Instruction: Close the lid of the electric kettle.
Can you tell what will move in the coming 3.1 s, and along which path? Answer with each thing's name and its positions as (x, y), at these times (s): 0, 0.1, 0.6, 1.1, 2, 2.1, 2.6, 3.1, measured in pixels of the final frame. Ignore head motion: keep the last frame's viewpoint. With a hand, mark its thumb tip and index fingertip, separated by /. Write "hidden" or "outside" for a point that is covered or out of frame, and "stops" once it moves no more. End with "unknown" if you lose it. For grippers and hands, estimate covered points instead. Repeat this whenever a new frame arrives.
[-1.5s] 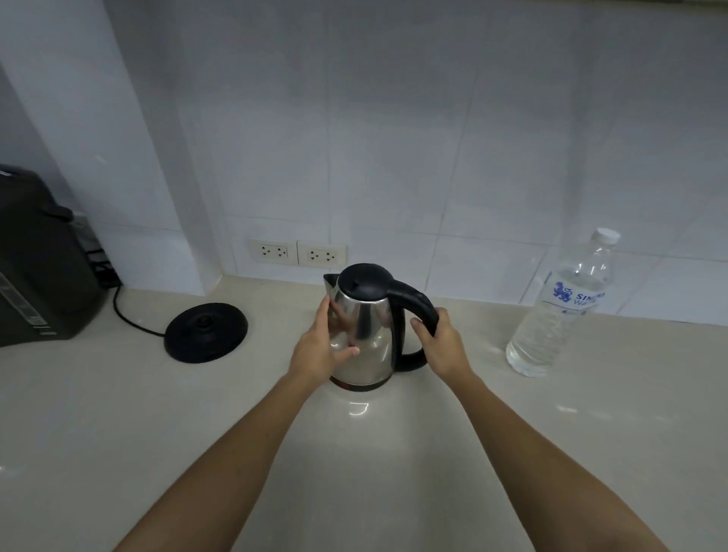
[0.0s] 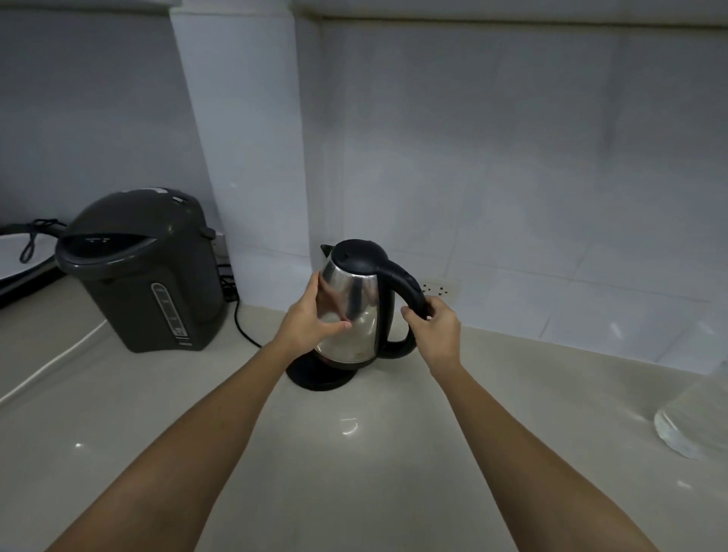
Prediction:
stainless steel electric kettle with black handle: (355, 305) (340, 308) (325, 311) (320, 319) stops
left hand: (352, 325)/(330, 280) (338, 328)/(316, 283) (325, 329)/(296, 279) (323, 339)/(288, 290) (327, 343)/(287, 291) (326, 343)/(287, 293) stops
right hand: (406, 307)/(411, 304) (390, 309)/(394, 306) (372, 313)/(376, 308) (370, 318)/(372, 311) (372, 306)/(385, 277) (372, 306)/(379, 278) (376, 307)/(377, 285) (377, 310)/(373, 282)

